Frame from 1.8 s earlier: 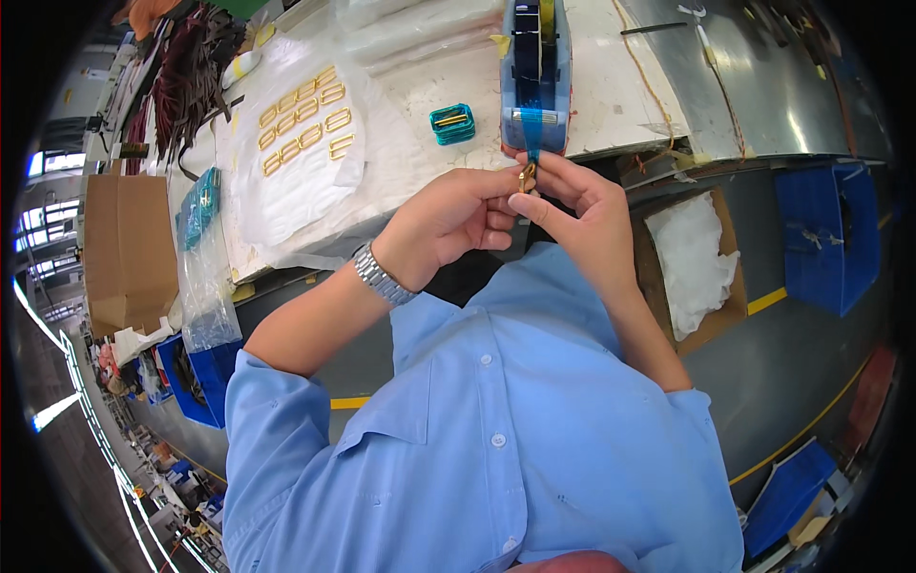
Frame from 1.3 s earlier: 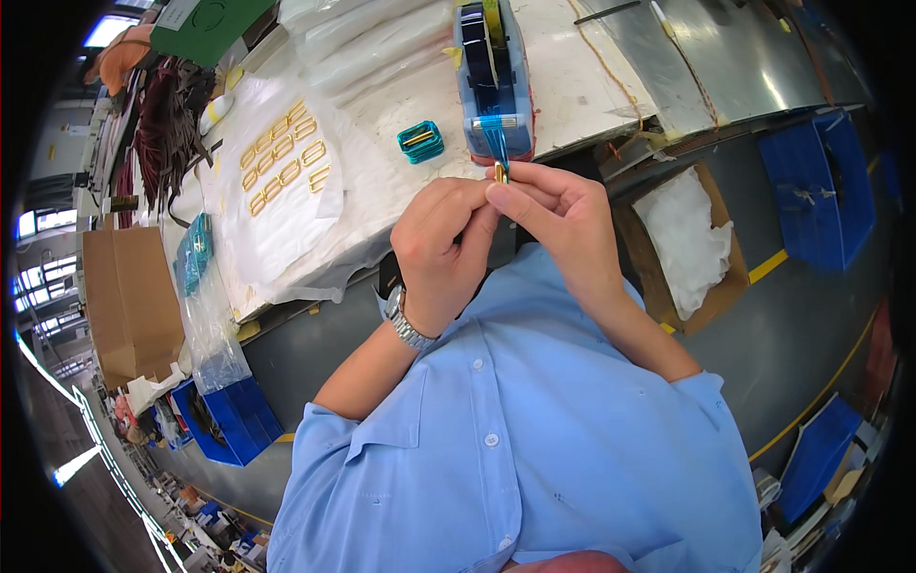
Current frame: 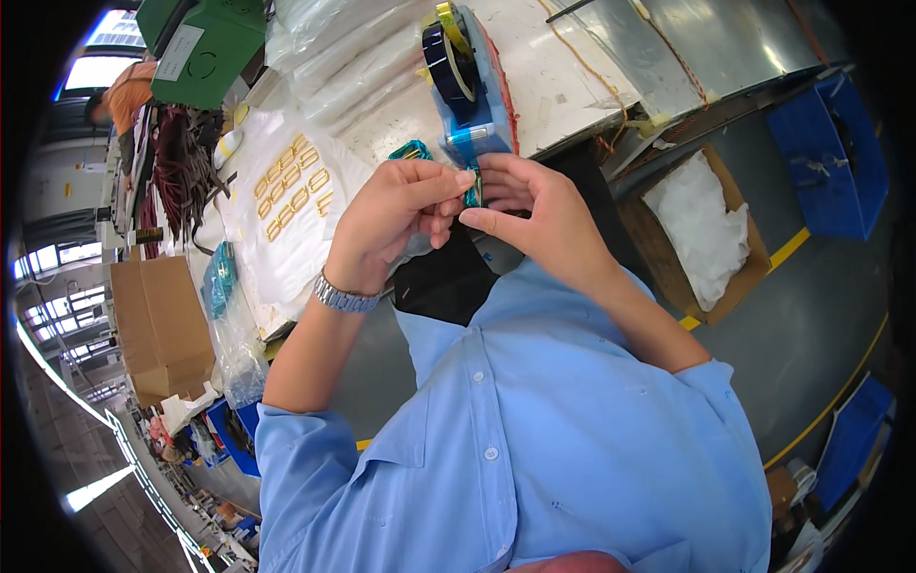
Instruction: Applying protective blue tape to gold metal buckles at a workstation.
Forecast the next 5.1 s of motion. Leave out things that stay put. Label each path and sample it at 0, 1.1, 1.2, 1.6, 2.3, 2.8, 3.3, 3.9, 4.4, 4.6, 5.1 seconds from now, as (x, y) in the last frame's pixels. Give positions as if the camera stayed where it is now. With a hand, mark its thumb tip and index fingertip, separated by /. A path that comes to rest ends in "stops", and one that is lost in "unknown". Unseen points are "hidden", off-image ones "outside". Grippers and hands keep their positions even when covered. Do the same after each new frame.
gold metal buckle: (472, 188) (493, 223) (488, 239) (473, 260) (405, 154) stops
gold metal buckle: (325, 202) (325, 202) (325, 202) (325, 202) (325, 202) (325, 202) (325, 202) (328, 196) (365, 227) (442, 251) (473, 252)
blue protective tape strip: (467, 153) (458, 135) (458, 135) (458, 135) (458, 135) (463, 133) (460, 159) (492, 183) (481, 188) stops
left hand: (466, 170)/(450, 202) (491, 244)/(490, 210) (485, 255)/(484, 220) (466, 273)/(464, 239) (411, 167)/(395, 144) (329, 183)/(324, 171) (303, 208)/(302, 201) (327, 211)/(325, 207) (347, 225)/(358, 221) (423, 247)/(435, 244) (468, 246)/(468, 248)
right hand: (467, 206)/(470, 183) (503, 221)/(498, 216) (510, 225)/(498, 221) (485, 247)/(477, 241) (488, 212)/(475, 213) (498, 99)/(498, 111) (498, 186)/(496, 195) (508, 239)/(505, 247) (499, 253)/(499, 258) (496, 256)/(498, 257) (496, 261)/(487, 250)

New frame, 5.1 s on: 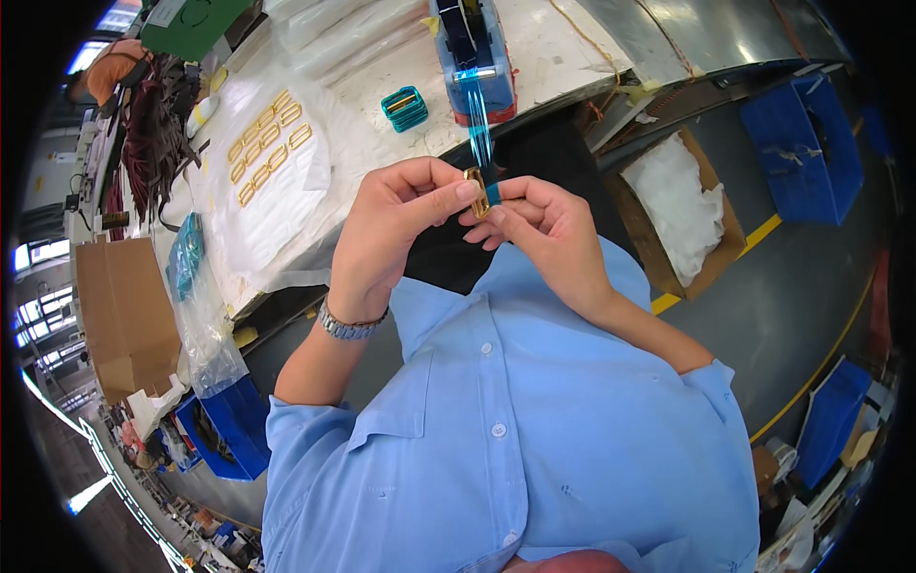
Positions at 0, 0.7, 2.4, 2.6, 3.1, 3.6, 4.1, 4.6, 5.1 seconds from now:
gold metal buckle: (477, 192) (482, 188) (486, 170) (485, 165) (489, 152) (482, 142) (473, 128) (467, 114) (466, 110)
blue protective tape strip: (481, 136) (476, 120) (477, 109) (474, 106) (473, 103) (472, 93) (471, 87) (471, 81) (475, 80)
left hand: (471, 187)/(469, 192) (478, 179)/(477, 186) (478, 171)/(490, 184) (476, 168)/(489, 174) (482, 181)/(481, 177) (478, 138)/(480, 151) (472, 121)/(465, 144) (457, 94)/(444, 119) (453, 138)/(444, 125)
right hand: (495, 208)/(484, 198) (487, 211)/(477, 199) (490, 208)/(501, 193) (484, 183)/(484, 139) (486, 165)/(476, 142) (494, 143)/(477, 143) (476, 149)/(471, 108) (461, 134)/(459, 109) (462, 117)/(459, 119)

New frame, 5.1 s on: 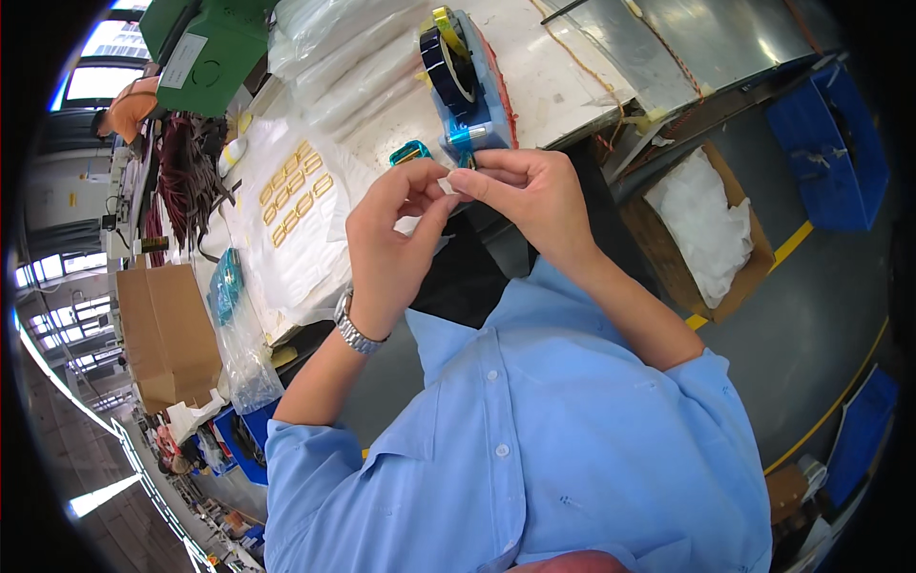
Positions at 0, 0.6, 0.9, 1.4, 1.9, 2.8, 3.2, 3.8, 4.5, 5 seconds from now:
gold metal buckle: (465, 165) (471, 186) (472, 186) (467, 173) (475, 171) (475, 255) (464, 296) (446, 254) (411, 155) (410, 152)
left hand: (455, 194)/(445, 182) (474, 203)/(470, 196) (474, 197)/(471, 196) (466, 186)/(466, 183) (472, 186)/(475, 183) (466, 260)/(480, 261) (462, 304)/(450, 275) (443, 267)/(427, 241) (414, 172)/(397, 147) (424, 175)/(401, 129)
right hand: (458, 177)/(460, 174) (465, 185)/(466, 189) (472, 175)/(471, 188) (479, 194)/(467, 157) (482, 193)/(480, 167) (478, 245)/(475, 231) (467, 281)/(465, 272) (464, 245)/(450, 206) (489, 119)/(492, 125) (473, 117)/(483, 121)

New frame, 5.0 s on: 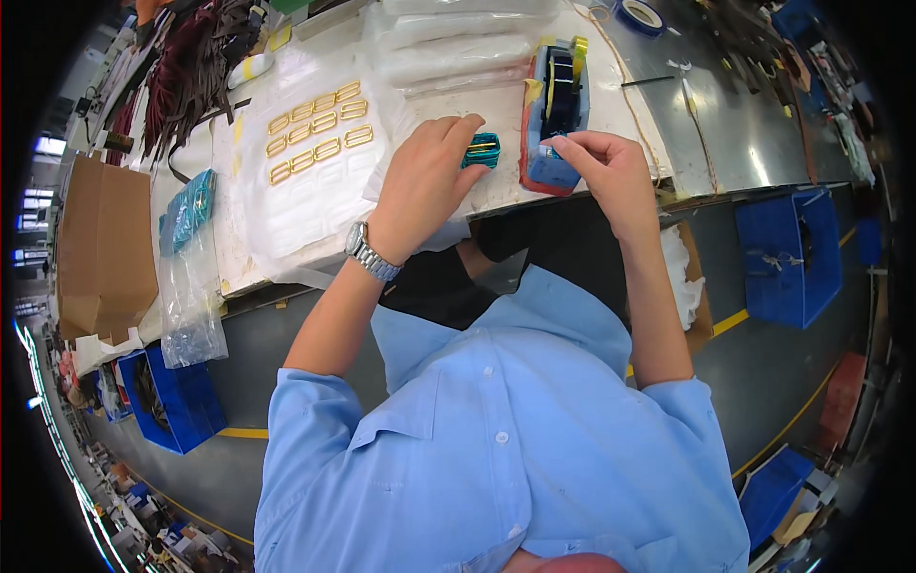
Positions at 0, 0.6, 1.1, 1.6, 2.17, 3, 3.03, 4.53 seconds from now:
gold metal buckle: (481, 143) (479, 117) stops
gold metal buckle: (302, 162) (302, 162) (302, 162) (302, 162) (304, 160) (504, 252) (517, 258) (534, 260)
stack of blue-taped buckles: (481, 153) (480, 125) stops
blue protective tape strip: (547, 149) (550, 149) (562, 190) (547, 200) (551, 208) (545, 206) (545, 205) (548, 193)
left hand: (480, 169)/(483, 118) (477, 142)/(483, 88) (448, 160)/(441, 115) (406, 175)/(403, 143) (300, 160)/(297, 157) (484, 232)/(487, 238) (503, 241)/(505, 249) (534, 244)/(527, 252)
right hand: (556, 140)/(553, 146) (557, 139)/(551, 144) (568, 216)/(552, 226) (538, 256)/(527, 264) (546, 269)/(534, 277) (536, 272)/(523, 263) (535, 273)/(522, 263) (533, 281)/(522, 263)

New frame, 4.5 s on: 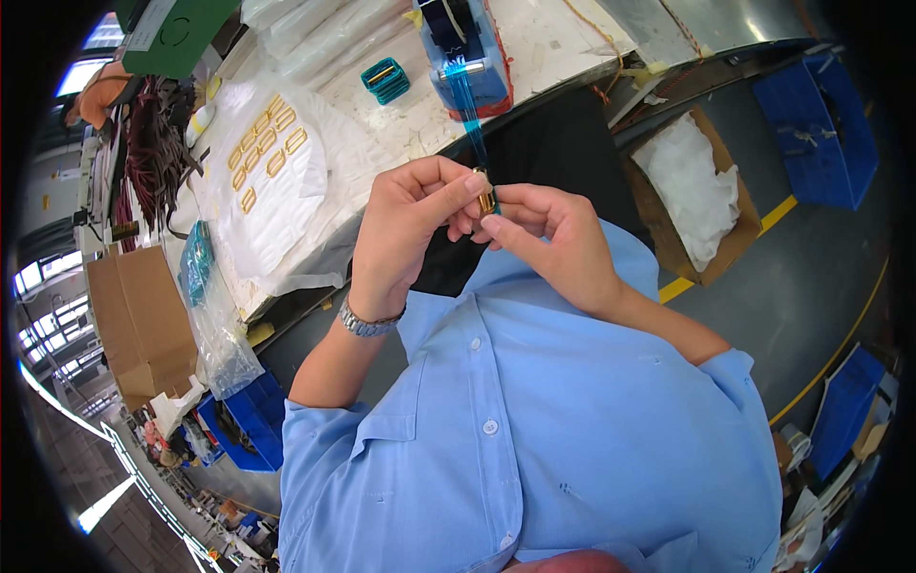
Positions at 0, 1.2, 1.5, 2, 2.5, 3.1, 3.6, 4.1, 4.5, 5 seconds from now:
gold metal buckle: (485, 196) (495, 185) (490, 183) (485, 164) (484, 148) (473, 127) (465, 122) (458, 114) (455, 106) (461, 103)
blue protective tape strip: (468, 117) (471, 116) (468, 112) (467, 103) (466, 101) (463, 91) (458, 89) (454, 84) stops
left hand: (477, 178)/(478, 189) (489, 176)/(497, 181) (478, 174)/(487, 185) (477, 169)/(483, 177) (482, 178)/(489, 189) (474, 137)/(477, 143) (453, 108)/(450, 134) (446, 94)/(442, 111) (444, 135)/(434, 98) (448, 134)/(452, 94)
right hand: (492, 220)/(479, 202) (499, 209)/(484, 197) (496, 213)/(486, 208) (489, 188)/(486, 125) (481, 166)/(470, 140) (487, 141)/(469, 145) (478, 152)/(470, 102) (455, 136)/(462, 95) (454, 129)/(452, 102) (452, 118)/(448, 116)

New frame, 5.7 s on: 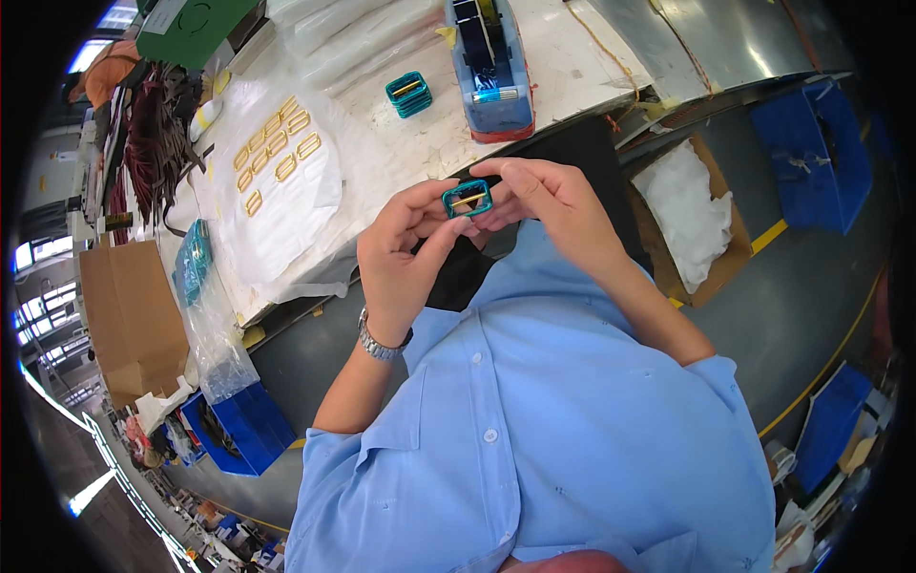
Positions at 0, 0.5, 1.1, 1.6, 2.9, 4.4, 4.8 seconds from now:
gold metal buckle: (467, 199) (465, 181) (430, 135) stops
gold metal buckle: (286, 168) (286, 168) (286, 168) (286, 168) (267, 160) (502, 192) (504, 190)
blue protective tape strip: (488, 95) (488, 95) (489, 92) (500, 138) (496, 151) (491, 128) (492, 124)
left hand: (461, 223)/(453, 185) (451, 203)/(448, 166) (421, 155)/(408, 130) (430, 177)/(425, 157) (271, 164)/(268, 166) (479, 182)/(489, 184) (487, 177)/(496, 183)
right hand: (509, 165)/(476, 177) (486, 177)/(471, 189) (510, 70)/(511, 86) (522, 170)/(516, 182) (513, 211)/(508, 215) (504, 218)/(498, 211) (503, 208)/(499, 205)

